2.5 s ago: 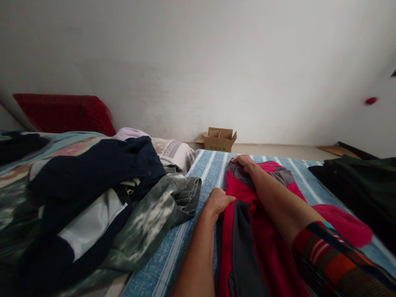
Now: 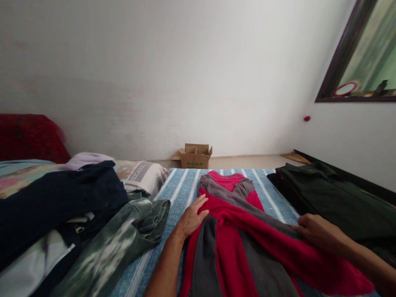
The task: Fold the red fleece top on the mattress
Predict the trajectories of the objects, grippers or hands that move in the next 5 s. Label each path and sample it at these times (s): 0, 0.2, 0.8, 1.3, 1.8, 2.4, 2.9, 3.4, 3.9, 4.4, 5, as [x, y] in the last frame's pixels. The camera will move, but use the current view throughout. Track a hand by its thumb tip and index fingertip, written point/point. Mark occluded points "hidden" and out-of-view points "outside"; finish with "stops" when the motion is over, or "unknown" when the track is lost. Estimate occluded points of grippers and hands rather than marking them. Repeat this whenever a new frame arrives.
red and grey fleece top: [234, 246] [233, 245] [233, 247] [234, 249] [235, 247] [233, 250] stops
left hand: [208, 211]/[211, 198] [209, 211]/[211, 198] [208, 210]/[209, 197] [207, 211]/[208, 199] [207, 214]/[209, 199] [210, 215]/[206, 203] [208, 218]/[207, 219] [205, 220]/[206, 201] [208, 222]/[211, 202] [208, 218]/[204, 204] [205, 219]/[203, 210]
right hand: [294, 223]/[306, 237] [299, 214]/[312, 230] [299, 229]/[308, 243] [298, 230]/[306, 242] [257, 210]/[260, 212] [203, 181]/[206, 181] unknown

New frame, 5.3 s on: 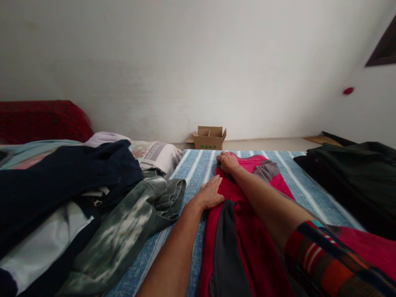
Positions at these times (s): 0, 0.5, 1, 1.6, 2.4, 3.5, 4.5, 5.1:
red and grey fleece top: [251, 231] [254, 232] [258, 237] [258, 241] [250, 228] [251, 228] outside outside
left hand: [222, 199]/[224, 179] [220, 195]/[220, 179] [221, 190]/[219, 177] [225, 197]/[228, 192] [225, 178]/[225, 174] [235, 181]/[233, 175] unknown
right hand: [223, 162]/[219, 162] [256, 186]/[262, 186] [308, 205]/[313, 211] [318, 210]/[319, 217] [308, 216]/[301, 221] [308, 217]/[300, 224] [324, 233]/[311, 219] [286, 202]/[274, 198]

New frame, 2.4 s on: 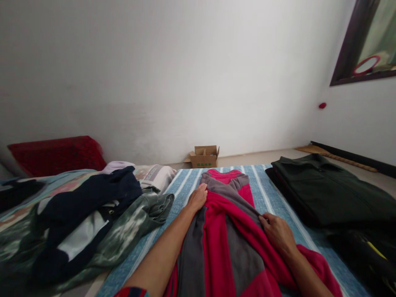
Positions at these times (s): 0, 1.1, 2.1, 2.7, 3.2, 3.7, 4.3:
red and grey fleece top: [222, 231] [224, 232] [229, 267] [222, 271] [221, 270] [234, 255] [229, 249]
left hand: [205, 192]/[208, 189] [215, 194]/[215, 189] outside outside outside unknown
right hand: [260, 217]/[259, 222] [260, 218]/[259, 225] [257, 225]/[255, 217] [238, 206]/[234, 204] [221, 217]/[216, 211] [220, 218]/[215, 214] [219, 222]/[220, 223]

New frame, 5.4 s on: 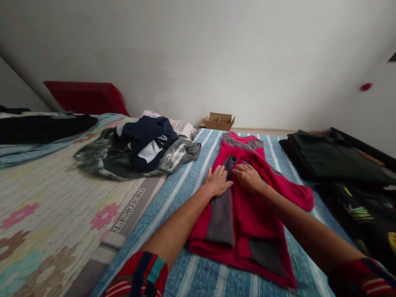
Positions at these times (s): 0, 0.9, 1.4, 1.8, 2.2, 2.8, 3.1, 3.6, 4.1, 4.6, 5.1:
red and grey fleece top: [243, 191] [244, 191] [241, 185] [243, 185] [241, 183] [240, 186] stops
left hand: [233, 182]/[227, 172] [234, 197]/[231, 185] [223, 179]/[228, 178] [230, 175]/[231, 171] [232, 178]/[230, 166] [233, 180]/[229, 166] [233, 180]/[230, 167] [234, 179]/[232, 169] [234, 180]/[232, 169] [232, 182]/[231, 176] [233, 186]/[230, 177]
right hand: [237, 176]/[234, 174] [235, 220]/[235, 227] [231, 240]/[226, 240] [230, 245]/[223, 247] [229, 206]/[232, 213] [231, 162]/[232, 165] [230, 160]/[231, 162] [231, 162]/[232, 164] [233, 162]/[233, 165] [233, 161]/[234, 163] [234, 165]/[234, 168]

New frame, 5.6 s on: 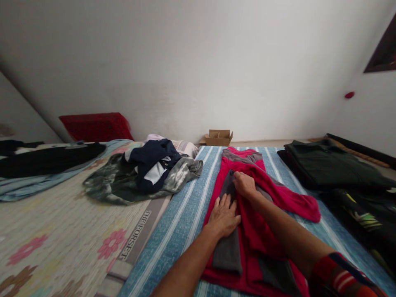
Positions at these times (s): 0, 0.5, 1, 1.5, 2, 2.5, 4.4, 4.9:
left hand: [242, 216]/[237, 201] [242, 252]/[238, 229] [224, 276]/[230, 251] [223, 272]/[227, 250] [223, 273]/[227, 250] [219, 274]/[223, 253] unknown
right hand: [235, 182]/[234, 179] [231, 202]/[231, 197] [236, 256]/[234, 253] [266, 257]/[261, 240] [267, 250]/[259, 248] [267, 250]/[260, 250] [301, 163]/[292, 161] [294, 163]/[287, 158]

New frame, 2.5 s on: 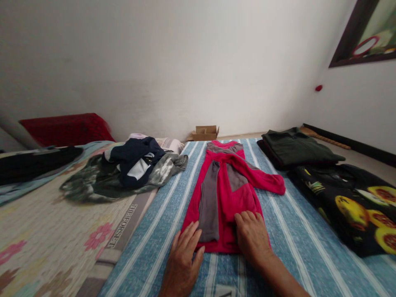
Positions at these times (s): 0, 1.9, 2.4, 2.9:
right hand: [240, 223]/[235, 224] [267, 149]/[262, 148] [260, 148]/[255, 145] [268, 185]/[266, 186]

